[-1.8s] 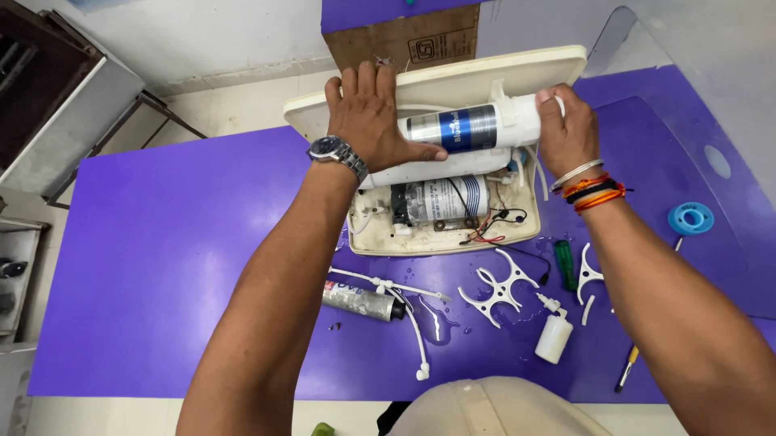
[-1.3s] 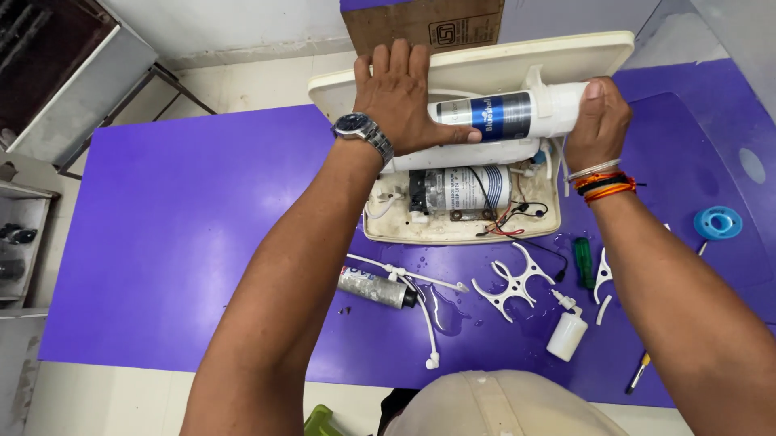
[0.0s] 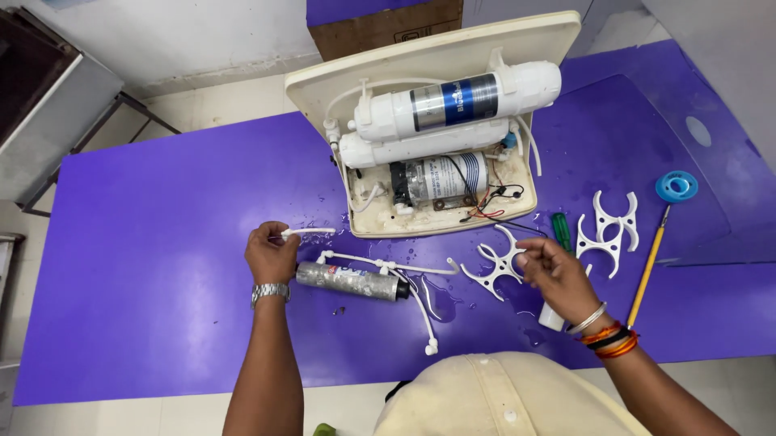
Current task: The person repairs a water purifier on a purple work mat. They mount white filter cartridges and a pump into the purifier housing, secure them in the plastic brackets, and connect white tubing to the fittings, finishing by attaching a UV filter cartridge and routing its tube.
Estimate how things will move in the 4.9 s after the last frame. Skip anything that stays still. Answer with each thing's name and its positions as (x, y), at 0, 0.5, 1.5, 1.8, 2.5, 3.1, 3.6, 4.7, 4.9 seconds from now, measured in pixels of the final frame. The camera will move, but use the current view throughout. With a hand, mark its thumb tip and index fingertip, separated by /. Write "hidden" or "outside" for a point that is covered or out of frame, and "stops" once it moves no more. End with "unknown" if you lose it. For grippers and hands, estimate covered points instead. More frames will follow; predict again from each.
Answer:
short white tube with elbow fitting: (309, 230) (493, 212) (548, 157) (550, 156) (553, 155) (536, 181) (546, 163) (535, 157) (556, 142)
left hand: (293, 238)/(285, 233) (462, 196)/(475, 188) (513, 140)/(516, 124) (518, 138)/(513, 141) (520, 131)/(511, 136) (512, 128)/(505, 127) (513, 126)/(509, 122) (562, 161)/(537, 115) (505, 144)/(497, 114)
right hand: (522, 260)/(518, 249) (531, 140)/(522, 150) (532, 140)/(518, 150) (534, 134)/(517, 147) (532, 133)/(521, 153) (541, 165)/(543, 192) (568, 213)/(575, 239) (548, 176)/(546, 146) (555, 151)/(552, 130)

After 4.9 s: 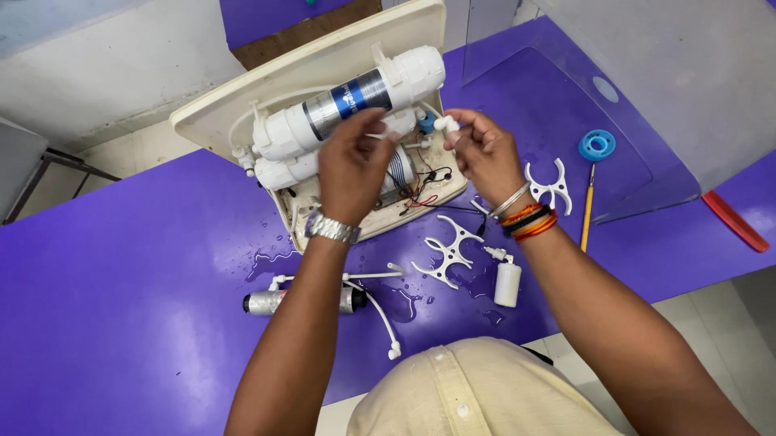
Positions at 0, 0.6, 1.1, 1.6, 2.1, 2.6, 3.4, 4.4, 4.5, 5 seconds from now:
short white tube with elbow fitting: (449, 126) (468, 94) (459, 96) (460, 94) (463, 98) (463, 96) (465, 94) (462, 96) (459, 99) (455, 105)
left hand: (393, 137)/(380, 109) (327, 146)/(233, 63) (339, 124)/(245, 56) (347, 135)/(276, 45) (346, 134)/(276, 46) (347, 136)/(276, 48) (348, 134)/(275, 44) (351, 136)/(279, 45) (350, 137)/(279, 45) (414, 146)/(396, 129)
right hand: (450, 135)/(444, 116) (464, 58)/(453, 60) (458, 54)/(452, 51) (454, 51)/(453, 52) (450, 57)/(451, 58) (446, 59)/(449, 62) (450, 50)/(449, 58) (470, 103)/(462, 106) (466, 101)/(460, 104) (453, 114)/(451, 107)

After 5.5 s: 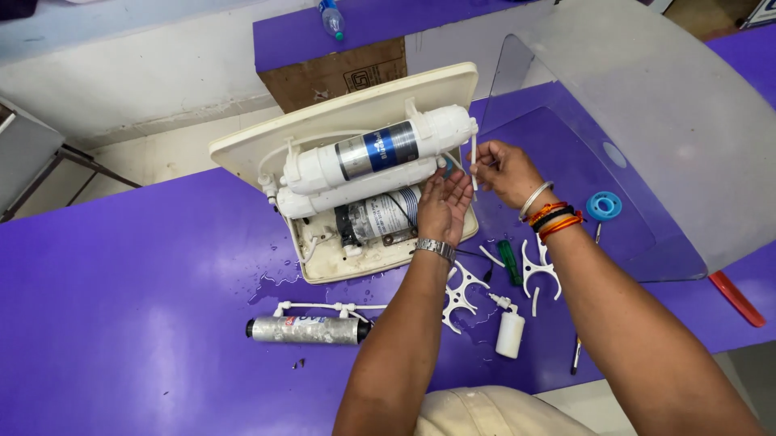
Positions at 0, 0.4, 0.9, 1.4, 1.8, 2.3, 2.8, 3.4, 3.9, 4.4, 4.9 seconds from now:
left hand: (440, 180)/(448, 168) (439, 166)/(442, 167) (430, 170)/(442, 161) (407, 165)/(450, 143) (441, 174)/(446, 169) (433, 160)/(421, 154) (439, 156)/(423, 151) (439, 157)/(429, 154) (433, 161)/(430, 156) (432, 171)/(431, 156) (427, 157)/(419, 150)
right hand: (471, 167)/(472, 161) (467, 168)/(468, 161) (466, 166)/(468, 161) (466, 169)/(470, 164) (464, 172)/(467, 166) (464, 172)/(467, 160) (460, 164)/(468, 158) (460, 155)/(471, 152) (454, 156)/(470, 154) (452, 153)/(471, 156) (449, 148)/(468, 155)

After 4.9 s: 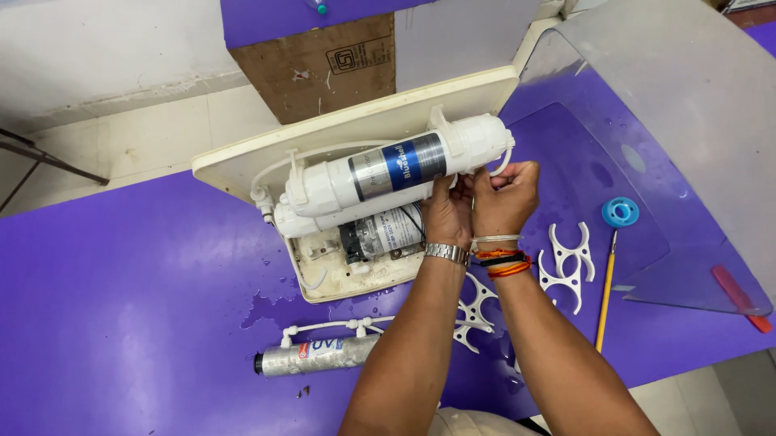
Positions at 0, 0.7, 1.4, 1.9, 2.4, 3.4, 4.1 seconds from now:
left hand: (453, 170)/(440, 160) (465, 166)/(459, 162) (453, 171)/(449, 166) stops
right hand: (479, 163)/(502, 172) (495, 194)/(520, 146) (499, 207)/(484, 194) (489, 193)/(485, 182) (481, 192)/(482, 186) (471, 184)/(475, 180) (469, 188)/(474, 189)

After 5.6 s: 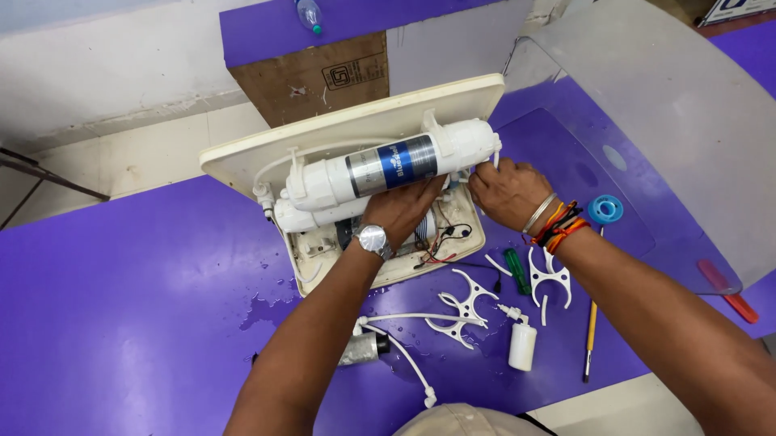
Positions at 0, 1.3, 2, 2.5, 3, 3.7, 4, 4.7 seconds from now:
short white tube with elbow fitting: (496, 159) (498, 141) (495, 141) (491, 154) (491, 154) (489, 153) stops
left hand: (422, 198)/(450, 173) (434, 184)/(455, 159) (437, 184)/(448, 162) (434, 187)/(442, 163) (431, 185)/(431, 176) (436, 182)/(434, 181) (434, 188)/(435, 177) (428, 184)/(428, 173)
right hand: (477, 190)/(484, 183) (468, 172)/(479, 175) (471, 171)/(475, 169) (478, 162)/(483, 179) (474, 163)/(473, 185) (468, 161)/(465, 182) stops

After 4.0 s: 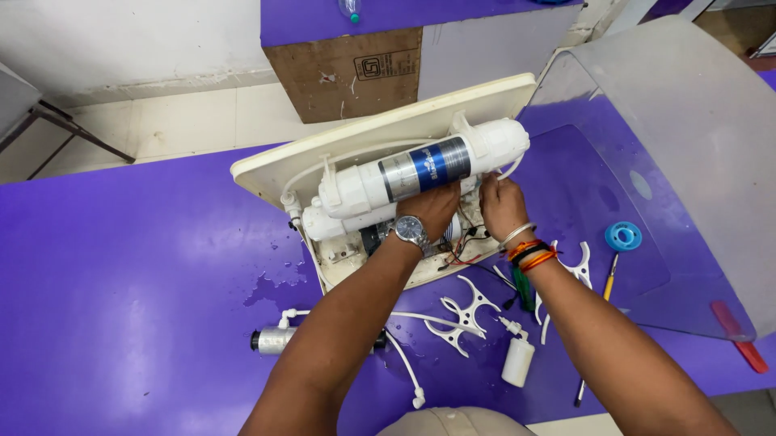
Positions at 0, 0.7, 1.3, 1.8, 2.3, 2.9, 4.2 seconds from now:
small valve with blue cap: hidden hidden hidden hidden (474, 194) (474, 194) (475, 215)
left hand: (453, 196)/(454, 185) (447, 192)/(448, 180) (447, 195)/(451, 185) (450, 200)/(454, 185) (457, 247)/(451, 200) (357, 405)/(355, 384) (380, 402)/(381, 382)
right hand: (489, 172)/(484, 195) (487, 172)/(482, 193) (501, 182)/(508, 201) (493, 185)/(492, 189) (547, 270)/(549, 253) (506, 325)/(505, 319) (474, 223)/(477, 201)

